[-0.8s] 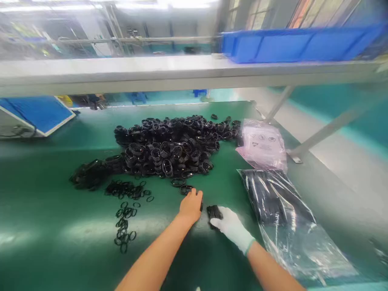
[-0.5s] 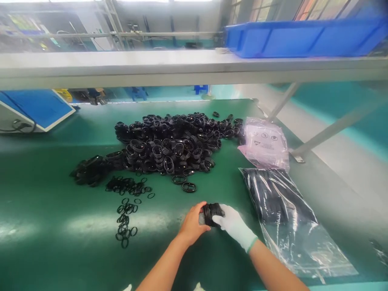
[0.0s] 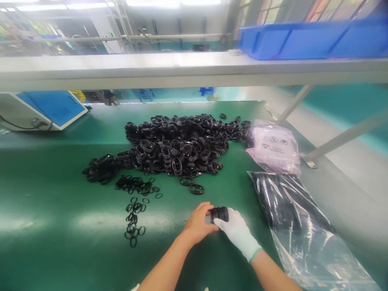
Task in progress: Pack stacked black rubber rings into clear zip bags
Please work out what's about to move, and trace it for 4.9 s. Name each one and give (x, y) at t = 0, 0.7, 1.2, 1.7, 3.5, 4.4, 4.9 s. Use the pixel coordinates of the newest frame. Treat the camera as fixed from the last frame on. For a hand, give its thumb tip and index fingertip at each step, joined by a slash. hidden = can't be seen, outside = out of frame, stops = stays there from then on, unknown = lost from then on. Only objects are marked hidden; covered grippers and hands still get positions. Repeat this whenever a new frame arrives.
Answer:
stack of black rubber rings: (219, 215) (217, 216) (216, 214) (215, 217) (216, 220) (210, 210) outside
left hand: (211, 222)/(212, 204) (211, 218)/(209, 222) (210, 215)/(208, 222) unknown
right hand: (218, 218)/(221, 213) (217, 218)/(221, 214) (214, 221)/(221, 214) (214, 222)/(222, 215) (227, 204)/(223, 208) (205, 217)/(225, 203) outside/(323, 279)

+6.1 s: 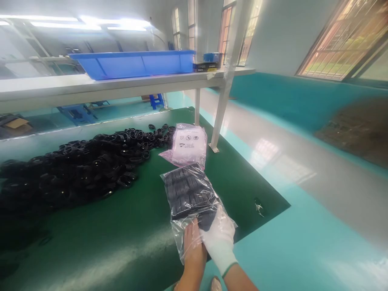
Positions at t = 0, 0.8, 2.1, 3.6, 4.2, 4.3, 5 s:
stack of black rubber rings: (207, 220) (220, 230) (216, 232) hidden hidden hidden hidden
clear zip bag of black rings: (194, 205) (198, 206) (197, 209) (185, 205) stops
left hand: (200, 235)/(196, 217) (206, 232)/(204, 217) (206, 234)/(202, 221) (98, 261)/(105, 253) (92, 204)/(104, 194) (96, 200)/(106, 193) (94, 217)/(103, 211)

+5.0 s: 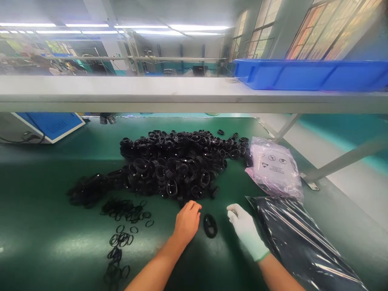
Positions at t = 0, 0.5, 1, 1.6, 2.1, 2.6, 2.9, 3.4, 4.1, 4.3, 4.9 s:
stack of black rubber rings: (210, 226) (213, 227) (202, 253) (211, 249) (212, 247) (209, 249) (209, 250) (208, 251) (210, 248) (210, 247) (206, 250)
black rubber ring: hidden (184, 201) (184, 201) (184, 201) (185, 202) (188, 232) (195, 235) hidden hidden hidden hidden
black rubber ring: hidden hidden hidden hidden hidden hidden hidden hidden (199, 192) (194, 210) (193, 226)
left hand: (198, 216)/(203, 211) (214, 241)/(209, 212) (207, 270)/(205, 230) (203, 249)/(199, 222) (188, 209)/(182, 207) (175, 232)/(183, 235) (196, 240)/(188, 221) (202, 268)/(207, 235) (196, 199)/(201, 198) (194, 218)/(194, 218) (202, 248)/(198, 252)
right hand: (230, 213)/(227, 212) (223, 230)/(221, 225) (201, 247)/(196, 238) (209, 250)/(207, 238) (208, 250)/(209, 239) (207, 251)/(209, 239) (206, 250)/(209, 233) (210, 249)/(212, 232) (209, 253)/(211, 237) stops

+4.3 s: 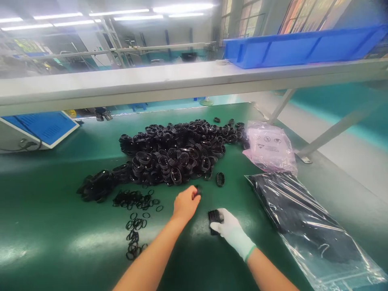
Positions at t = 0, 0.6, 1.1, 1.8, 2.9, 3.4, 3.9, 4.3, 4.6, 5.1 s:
stack of black rubber rings: (215, 221) (213, 222) (215, 222) (216, 221) (212, 222) (209, 220) stops
black rubber ring: (198, 191) (198, 205) (198, 205) (198, 205) (198, 205) hidden hidden hidden hidden hidden
left hand: (199, 198)/(199, 198) (208, 221)/(206, 225) (200, 217)/(198, 222) (198, 239)/(208, 214) (202, 223)/(202, 204) (203, 229)/(200, 212) (206, 237)/(202, 214) (204, 242)/(203, 212) (205, 244)/(203, 214) (179, 189)/(179, 188)
right hand: (214, 225)/(215, 213) (215, 225)/(216, 213) (215, 225)/(216, 212) (215, 224)/(216, 212) (211, 226)/(215, 213) (211, 226)/(214, 213) (205, 223)/(215, 216) (210, 225)/(215, 214) (207, 226)/(215, 213) (205, 227)/(215, 215)

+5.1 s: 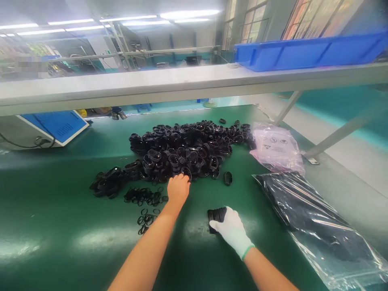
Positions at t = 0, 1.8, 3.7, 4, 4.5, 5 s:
stack of black rubber rings: (217, 217) (217, 223) hidden outside (356, 247) (332, 230)
clear zip bag of black rings: (314, 229) (314, 229) (314, 229) (310, 213) (300, 217) (294, 208)
left hand: (189, 185)/(189, 185) (216, 242)/(208, 215) (326, 272)/(332, 275) (341, 274)/(340, 272) unknown
right hand: (214, 222)/(223, 212) (223, 214)/(224, 210) unknown

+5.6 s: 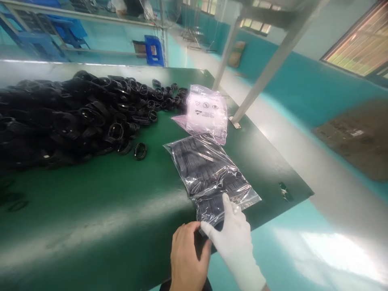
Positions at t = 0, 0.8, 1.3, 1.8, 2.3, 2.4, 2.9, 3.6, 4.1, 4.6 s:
stack of black rubber rings: (212, 210) (214, 210) (209, 205) (209, 205) (209, 205) (207, 203) (208, 203) (204, 200) (204, 207) (207, 203)
clear zip bag of black rings: (210, 177) (208, 175) (210, 175) (208, 176) (206, 174) (206, 175) (205, 176) (204, 177) (200, 181) (195, 180)
left hand: (202, 239)/(199, 224) (198, 235)/(202, 239) (196, 232)/(199, 234) (186, 224)/(188, 224) (186, 222)/(185, 222) (186, 223)/(186, 223) (186, 228)/(186, 236) (185, 228)/(187, 237) (176, 237)/(181, 247) (176, 231)/(181, 236)
right hand: (208, 222)/(227, 195) (212, 216)/(222, 194) (212, 232)/(199, 225) (203, 227)/(194, 220) (200, 229)/(194, 219) (201, 229)/(195, 219) (195, 229)/(188, 221) (195, 225)/(185, 219) (205, 228)/(195, 219) (217, 221)/(210, 211)

